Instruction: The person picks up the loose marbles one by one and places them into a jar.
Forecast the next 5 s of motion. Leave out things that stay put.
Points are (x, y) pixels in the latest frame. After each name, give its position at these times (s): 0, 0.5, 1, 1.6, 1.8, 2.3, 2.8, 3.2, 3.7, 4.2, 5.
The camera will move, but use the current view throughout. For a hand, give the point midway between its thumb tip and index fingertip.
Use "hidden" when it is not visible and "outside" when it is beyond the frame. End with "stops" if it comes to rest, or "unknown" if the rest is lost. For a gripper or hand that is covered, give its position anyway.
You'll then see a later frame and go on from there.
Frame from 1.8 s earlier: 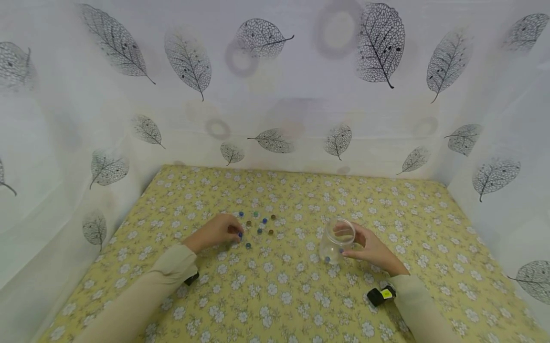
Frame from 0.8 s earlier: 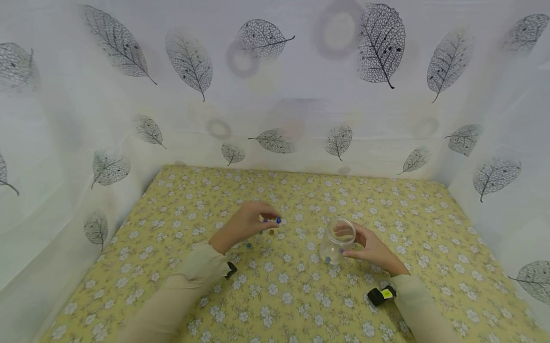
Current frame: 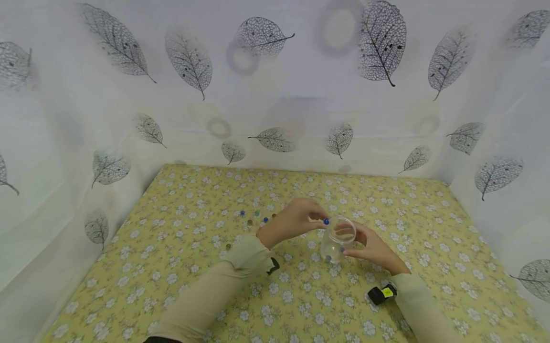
left hand: (328, 225) (336, 227) (335, 224) (321, 218) (307, 215) (266, 213) (244, 212) (244, 210) (244, 214) stops

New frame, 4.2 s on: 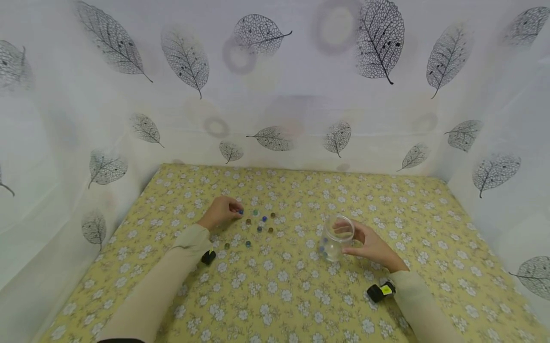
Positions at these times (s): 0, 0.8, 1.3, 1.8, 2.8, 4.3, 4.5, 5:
light blue marble: (241, 212) (240, 212) (241, 206) (247, 209) (286, 216) (327, 222) hidden hidden
left hand: (242, 214) (242, 214) (242, 209) (249, 210) (289, 219) (330, 225) stops

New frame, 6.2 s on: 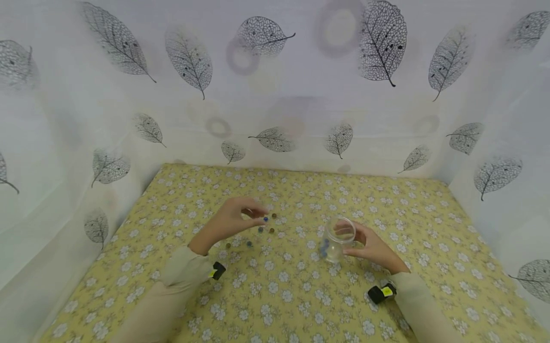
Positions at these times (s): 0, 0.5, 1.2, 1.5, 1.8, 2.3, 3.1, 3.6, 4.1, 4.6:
olive yellow marble: (229, 246) (229, 246) (229, 246) (229, 245) (229, 246) (229, 246) (230, 235) (243, 226) (260, 219) (286, 216)
left hand: (266, 220) (241, 231) (230, 245) (230, 246) (229, 247) (230, 249) (231, 238) (242, 228) (261, 221) (287, 218)

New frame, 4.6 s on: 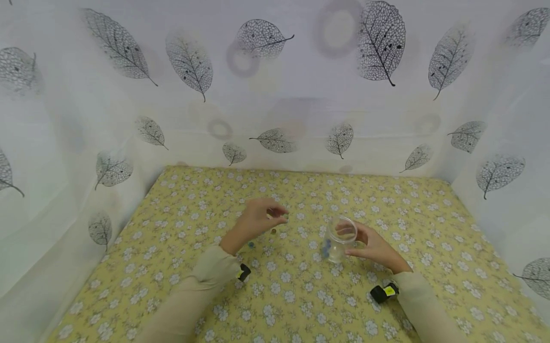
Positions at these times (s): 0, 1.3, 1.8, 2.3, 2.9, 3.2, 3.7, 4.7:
olive yellow marble: (286, 216) (336, 223) (337, 226) hidden hidden hidden hidden hidden
left hand: (288, 219) (337, 226) (340, 229) (334, 228) (306, 222) (280, 214) (259, 219) (254, 224)

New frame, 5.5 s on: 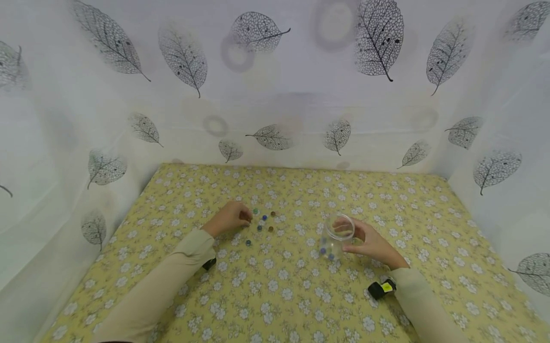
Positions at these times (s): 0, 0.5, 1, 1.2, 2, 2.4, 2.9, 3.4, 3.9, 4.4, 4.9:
amber marble: (248, 221) (248, 219) (249, 211) (255, 209) (290, 211) (309, 215) (329, 220) (333, 221) hidden hidden hidden
left hand: (251, 224) (249, 221) (251, 215) (256, 212) (292, 214) (312, 217) (330, 223) (333, 223) (332, 223) (314, 218) (274, 206)

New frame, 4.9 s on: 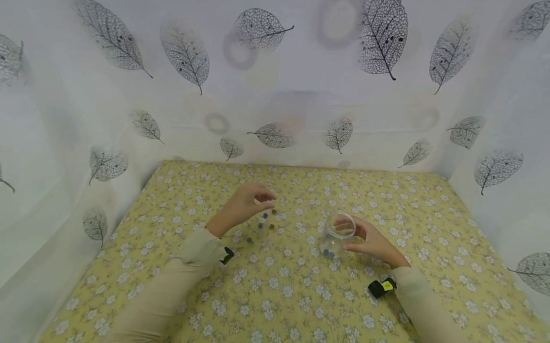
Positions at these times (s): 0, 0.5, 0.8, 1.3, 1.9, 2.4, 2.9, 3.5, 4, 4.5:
pale green marble: (257, 209) (257, 209) (257, 209) (256, 209) (257, 209) (257, 208) (258, 206) (275, 209) (303, 220) (329, 224)
left hand: (276, 204) (258, 202) (257, 206) (258, 210) (259, 211) (259, 211) (257, 208) (276, 211) (305, 222) (330, 225)

